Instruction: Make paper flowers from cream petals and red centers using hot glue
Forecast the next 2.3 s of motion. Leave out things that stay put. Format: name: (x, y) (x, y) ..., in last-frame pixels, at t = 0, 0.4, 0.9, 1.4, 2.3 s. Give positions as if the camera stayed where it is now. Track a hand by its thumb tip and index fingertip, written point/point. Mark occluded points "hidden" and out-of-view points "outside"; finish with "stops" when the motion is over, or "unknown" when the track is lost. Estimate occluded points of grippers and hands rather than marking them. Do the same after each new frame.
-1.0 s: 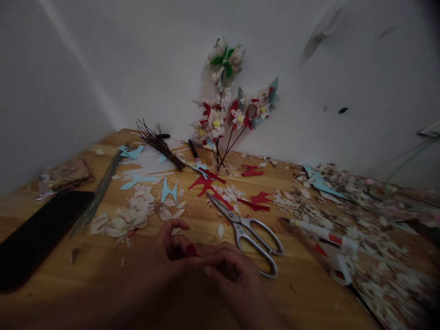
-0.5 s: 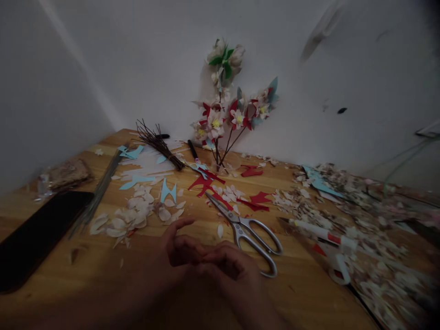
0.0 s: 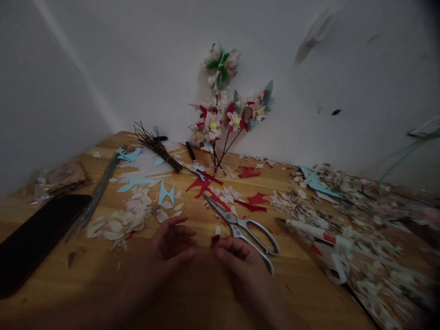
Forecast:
small folded red paper piece: (215, 241) (223, 233) (234, 222) hidden hidden
left hand: (196, 249)/(187, 220) (193, 239)/(191, 244) (220, 230)/(219, 235) (217, 209)/(225, 207) (208, 193)/(203, 198)
right hand: (214, 251)/(216, 248) (221, 244)/(223, 241) (235, 232)/(232, 234) (238, 223)/(237, 227) (220, 187)/(223, 194)

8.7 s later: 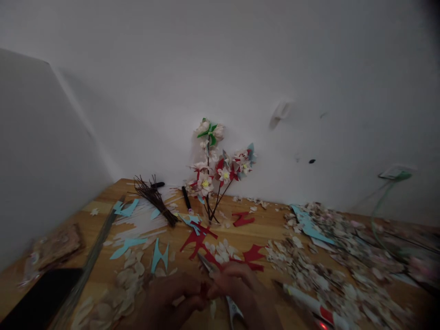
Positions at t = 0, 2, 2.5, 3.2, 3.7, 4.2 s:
small folded red paper piece: (204, 290) (182, 239) (183, 240) (182, 242) (160, 226) (164, 232)
silver scissors: (229, 302) hidden hidden hidden (265, 318) (265, 318)
left hand: (210, 300)/(201, 306) (194, 248)/(185, 256) (194, 248)/(193, 255) (190, 251)/(186, 255) (169, 232)/(169, 237) (174, 240)/(170, 246)

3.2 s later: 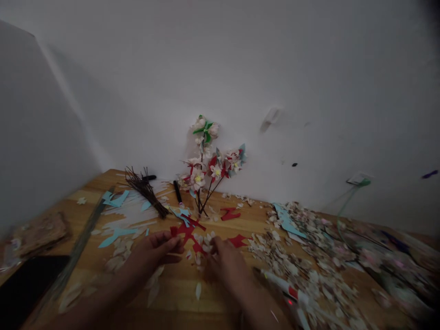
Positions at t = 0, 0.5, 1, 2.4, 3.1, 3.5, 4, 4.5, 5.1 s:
small folded red paper piece: (174, 231) (153, 215) (157, 221) (158, 222) (154, 218) (192, 259) (194, 269) (195, 264) (212, 257)
left hand: (182, 238)/(178, 243) (163, 220)/(163, 225) (167, 228)/(163, 233) (167, 229)/(164, 236) (163, 222)/(161, 230) (197, 268)/(182, 285) (200, 274)/(185, 294) (202, 268)/(186, 292) (205, 280)/(197, 292)
right hand: (214, 256)/(211, 249) (191, 243)/(194, 237) (190, 217)/(191, 213) (227, 255)/(219, 240) (202, 265)/(191, 245) (198, 276)/(191, 267) (199, 287)/(192, 288) (202, 287)/(192, 283) (212, 271)/(210, 290)

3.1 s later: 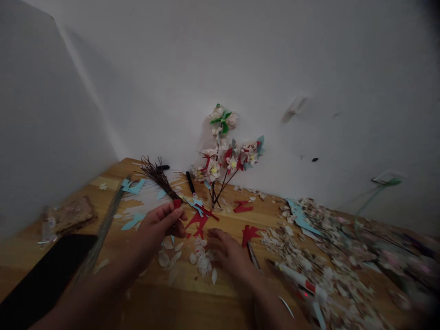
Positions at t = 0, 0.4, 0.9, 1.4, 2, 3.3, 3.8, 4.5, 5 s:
small folded red paper piece: (177, 204) (214, 246) (215, 255) (216, 251) (234, 245) (204, 310) stops
left hand: (186, 209)/(183, 216) (219, 255)/(203, 268) (221, 261)/(205, 277) (222, 255)/(206, 276) (226, 266)/(217, 276) (217, 280)/(214, 246) (213, 271)/(211, 245) (212, 264)/(205, 234) (209, 260)/(204, 231)
right hand: (218, 252)/(207, 233) (219, 262)/(211, 253) (219, 272)/(212, 272) (221, 272)/(212, 268) (232, 258)/(230, 276) (230, 295)/(220, 301) (222, 281)/(210, 282) (229, 271)/(216, 271) (246, 271)/(231, 267)

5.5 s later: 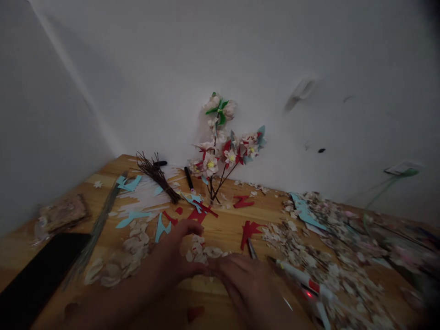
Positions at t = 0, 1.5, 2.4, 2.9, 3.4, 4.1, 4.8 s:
left hand: (207, 268)/(201, 234) (193, 280)/(211, 247) (200, 272)/(205, 232) (198, 282)/(206, 235) (198, 286)/(208, 239) (202, 299)/(212, 250) (204, 293)/(211, 247)
right hand: (220, 268)/(207, 273) (225, 249)/(211, 246) (233, 255)/(222, 243) (232, 253)/(219, 244) (234, 251)/(222, 251) (230, 255)/(220, 257) (232, 252)/(221, 253)

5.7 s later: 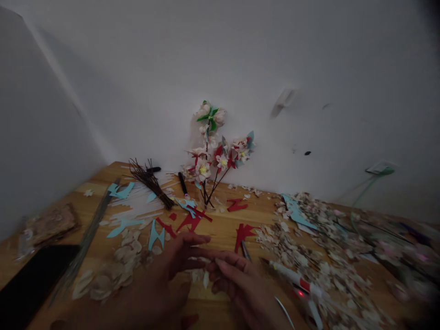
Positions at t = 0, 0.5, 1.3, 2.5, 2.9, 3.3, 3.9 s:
left hand: (193, 287)/(206, 246) (194, 288)/(209, 248) (211, 283)/(212, 267) (207, 264)/(197, 282) (201, 248)/(190, 272) (209, 265)/(199, 277) (202, 301)/(202, 303)
right hand: (220, 264)/(212, 258) (218, 264)/(214, 263) (215, 273)/(207, 272) (196, 282)/(205, 285) (207, 274)/(214, 269) (210, 280)/(218, 271) (212, 293)/(206, 290)

